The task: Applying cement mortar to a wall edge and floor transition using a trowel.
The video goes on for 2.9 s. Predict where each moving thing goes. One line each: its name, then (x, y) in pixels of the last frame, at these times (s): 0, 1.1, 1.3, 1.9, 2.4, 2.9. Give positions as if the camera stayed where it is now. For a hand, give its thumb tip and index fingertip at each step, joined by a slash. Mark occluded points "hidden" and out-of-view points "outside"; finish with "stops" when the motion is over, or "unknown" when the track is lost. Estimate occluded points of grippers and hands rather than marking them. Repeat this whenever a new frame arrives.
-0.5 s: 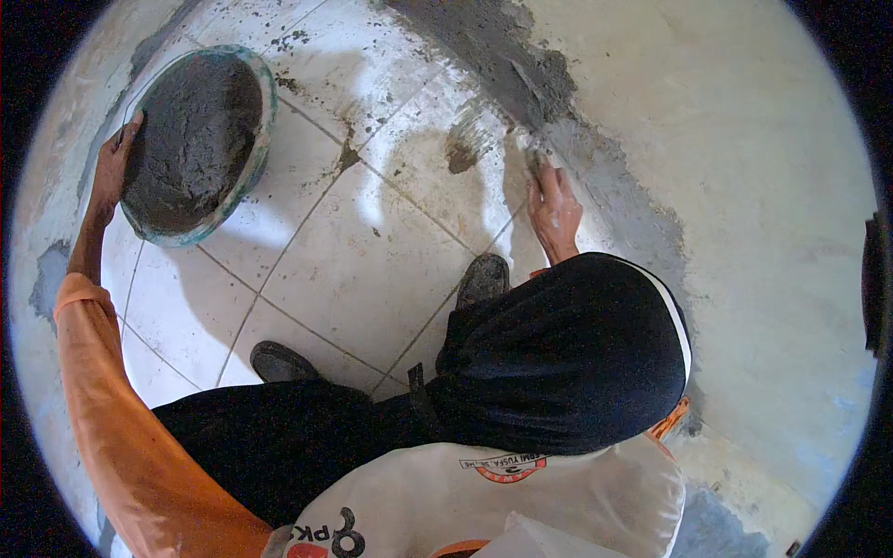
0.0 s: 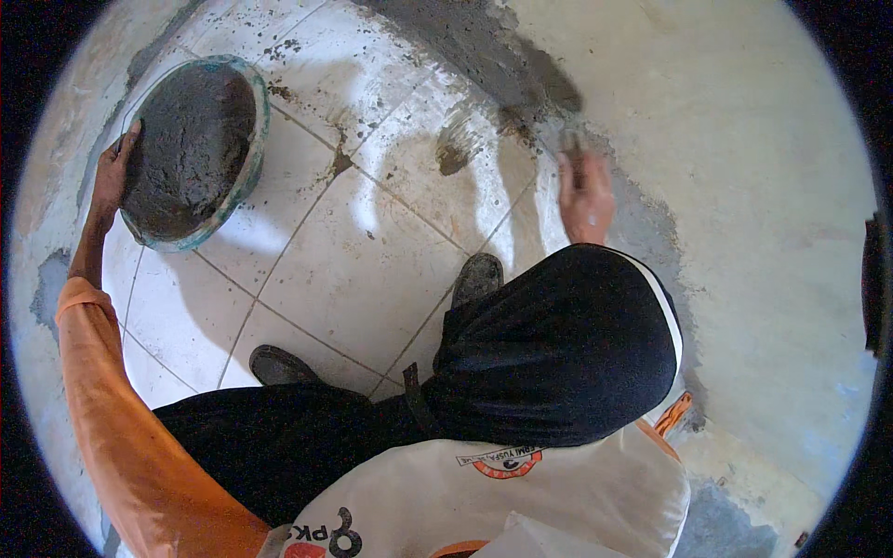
pointed metal trowel: (564, 98) (567, 149) (572, 135) (591, 95) (587, 106) (563, 102)
right hand: (562, 161)/(573, 141) (582, 186)/(591, 168) (571, 191)/(581, 171) (584, 160)/(598, 145) (603, 176)/(613, 156) (568, 163)/(583, 146)

